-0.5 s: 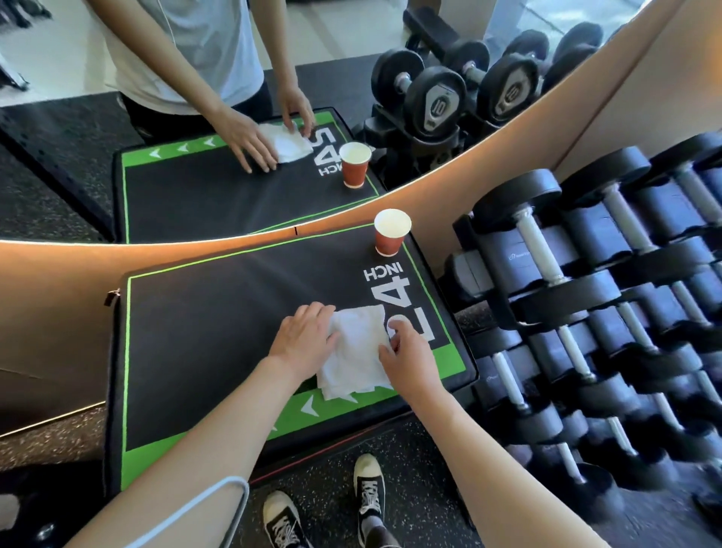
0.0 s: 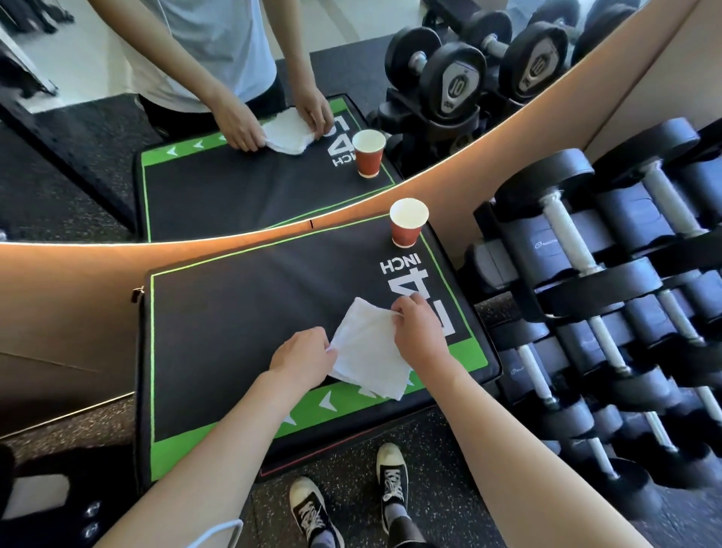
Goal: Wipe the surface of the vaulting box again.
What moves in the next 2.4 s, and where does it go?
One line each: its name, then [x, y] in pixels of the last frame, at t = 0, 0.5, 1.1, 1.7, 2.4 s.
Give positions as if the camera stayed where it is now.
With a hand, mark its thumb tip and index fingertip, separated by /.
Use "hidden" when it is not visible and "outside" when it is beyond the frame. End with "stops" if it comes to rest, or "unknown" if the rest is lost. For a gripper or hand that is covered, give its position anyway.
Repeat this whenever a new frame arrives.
white wiping cloth: [368, 348] [379, 343] [250, 341] [196, 339] [187, 297]
left hand: [328, 345]/[321, 351] [365, 360]/[370, 322] [245, 358]/[230, 323] [188, 374]/[185, 338] [185, 328]/[179, 303]
right hand: [404, 316]/[397, 315] [395, 363]/[396, 331] [278, 347]/[261, 316] [228, 366]/[206, 340] [210, 325]/[196, 301]

